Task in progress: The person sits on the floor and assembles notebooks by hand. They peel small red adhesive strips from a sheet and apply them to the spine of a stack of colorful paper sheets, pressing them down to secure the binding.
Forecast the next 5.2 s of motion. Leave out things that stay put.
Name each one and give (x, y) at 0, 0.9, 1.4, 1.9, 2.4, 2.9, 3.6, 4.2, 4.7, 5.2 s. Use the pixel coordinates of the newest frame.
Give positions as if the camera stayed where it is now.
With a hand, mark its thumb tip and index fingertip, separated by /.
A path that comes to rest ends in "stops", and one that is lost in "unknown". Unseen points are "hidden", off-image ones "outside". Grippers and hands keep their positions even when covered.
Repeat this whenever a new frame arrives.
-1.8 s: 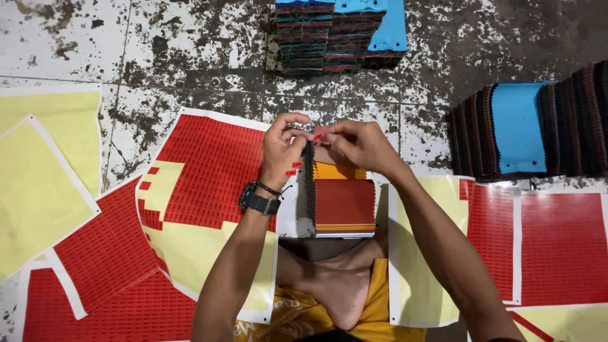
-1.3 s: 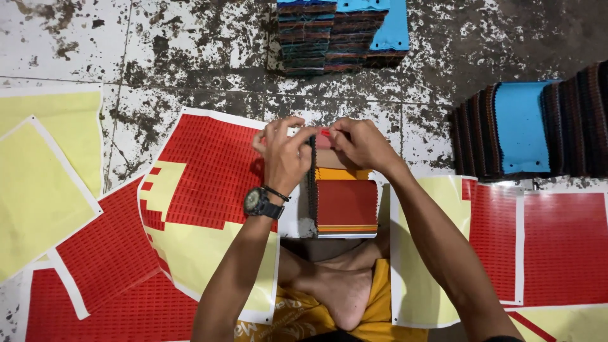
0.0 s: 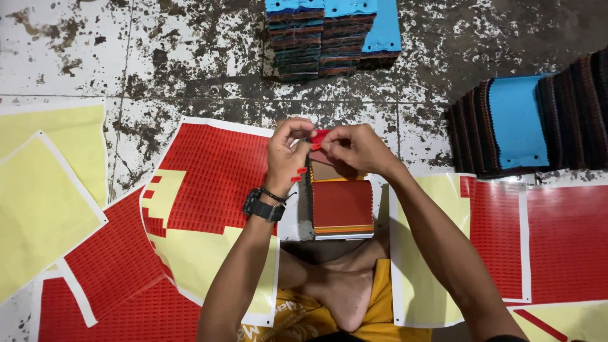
small red sticker: (302, 170) (306, 174) (299, 168) (292, 161) (314, 154) (319, 136) (322, 136) hidden hidden hidden
small red sticker: (295, 179) (299, 182) (294, 176) (287, 170) (309, 164) hidden hidden (311, 156) (325, 138) hidden
left hand: (304, 145)/(310, 126) (303, 145)/(313, 127) (302, 146)/(314, 140) (290, 137)/(299, 123) (313, 118)/(317, 117) (295, 141)/(304, 137) (305, 149)/(316, 139) (314, 110)/(325, 109) (289, 124)/(297, 120) (302, 145)/(315, 141)
right hand: (327, 150)/(323, 147) (327, 144)/(324, 145) (325, 143)/(323, 142) (330, 137)/(336, 140) (321, 156)/(317, 155) (328, 138)/(323, 139) (336, 137)/(333, 127) (326, 158)/(319, 152) (332, 142)/(330, 142) (326, 150)/(326, 147)

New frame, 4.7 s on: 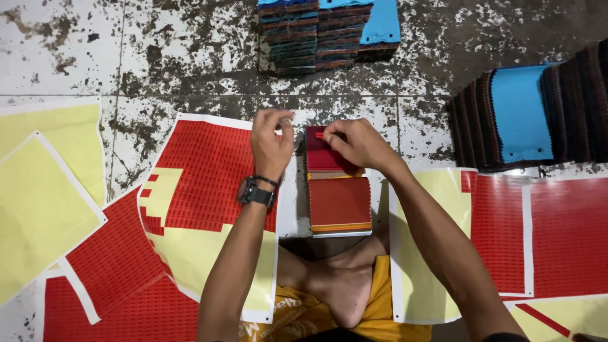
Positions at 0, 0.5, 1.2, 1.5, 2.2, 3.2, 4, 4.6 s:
left hand: (283, 121)/(291, 116) (298, 142)/(310, 137) (304, 143)/(316, 124) (308, 144)/(317, 141) (302, 156)/(310, 123) (317, 157)/(327, 153) (462, 242)/(466, 213) (462, 220)/(457, 205)
right hand: (327, 139)/(325, 139) (321, 147)/(322, 143) (340, 148)/(340, 148) (335, 178)/(317, 141) (330, 145)/(322, 130) (339, 238)/(332, 215) (460, 202)/(469, 201) (458, 222)/(467, 212)

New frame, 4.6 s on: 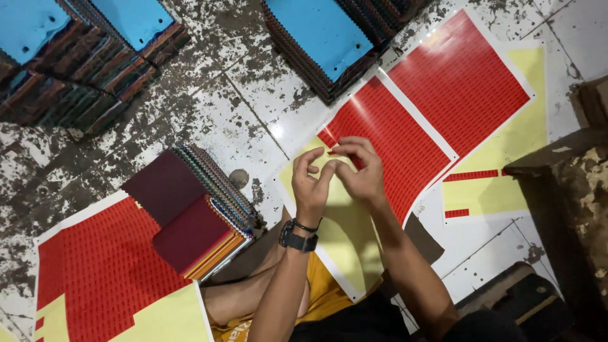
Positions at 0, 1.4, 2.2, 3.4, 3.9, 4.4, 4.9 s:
small red sticker: (332, 152) (306, 142) (297, 142) (306, 150) (188, 196) (122, 223) (131, 191)
small red sticker: hidden (291, 135) (286, 133) (295, 138) (169, 171) (80, 236) (89, 226)
left hand: (331, 162)/(322, 150) (318, 157)/(289, 138) (313, 158)/(278, 135) (270, 147)/(273, 130) (159, 192)/(187, 191) (74, 257)/(104, 232) (124, 221)/(129, 212)
right hand: (335, 162)/(336, 149) (323, 150)/(327, 144) (318, 150)/(321, 147) (297, 181)/(301, 177) (215, 185)/(209, 178) (133, 222)/(131, 219) (139, 186)/(143, 188)

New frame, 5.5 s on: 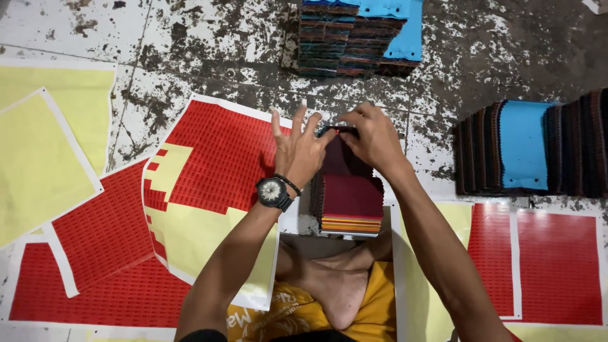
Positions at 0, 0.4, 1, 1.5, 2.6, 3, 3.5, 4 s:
left hand: (320, 142)/(328, 135) (314, 147)/(324, 115) (310, 145)/(321, 126) (313, 140)/(327, 137) (324, 144)/(337, 115) (312, 149)/(327, 128) (316, 144)/(330, 137) (310, 128)/(321, 115)
right hand: (346, 135)/(341, 119) (340, 150)/(344, 147) (344, 135)/(338, 136) (339, 141)/(336, 144) (341, 147)/(337, 142) (343, 139)/(338, 140) (350, 139)/(351, 122) (354, 136)/(359, 145)

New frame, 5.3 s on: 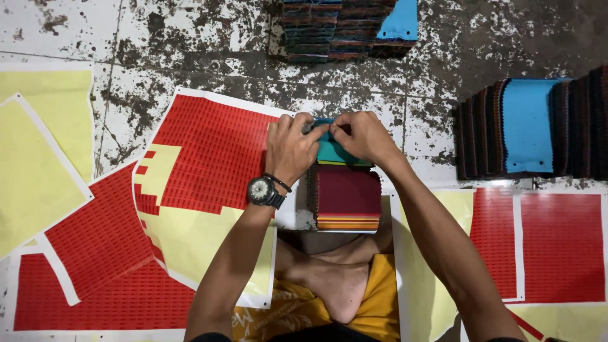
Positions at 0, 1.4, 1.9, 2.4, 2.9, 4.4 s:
left hand: (310, 136)/(324, 127) (312, 123)/(319, 109) (315, 125)/(319, 112) (308, 133)/(321, 130) (302, 135)/(313, 127) (300, 134)/(311, 128)
right hand: (333, 132)/(332, 131) (330, 137)/(335, 123) (328, 141)/(335, 125) (333, 130)/(341, 118) (341, 123)/(339, 121) (336, 133)/(330, 132)

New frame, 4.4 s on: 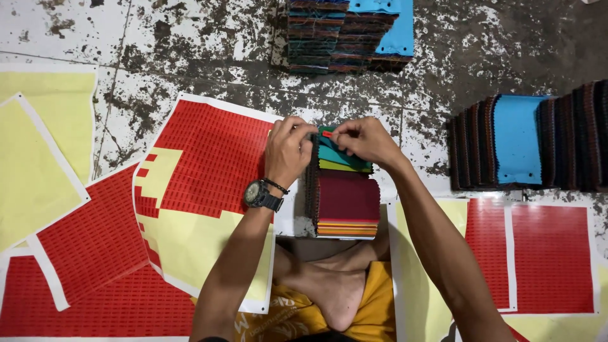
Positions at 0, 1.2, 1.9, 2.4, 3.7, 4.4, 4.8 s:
left hand: (303, 140)/(314, 134) (307, 142)/(320, 136) (311, 149)/(327, 123) (314, 132)/(326, 119) (330, 157)/(336, 154) (329, 161)/(336, 155) (270, 198)/(268, 178)
right hand: (337, 141)/(332, 139) (346, 130)/(349, 136) (350, 153)/(338, 125) (349, 152)/(343, 144) (359, 175)/(342, 177) (359, 179)/(343, 172) (325, 223)/(316, 209)

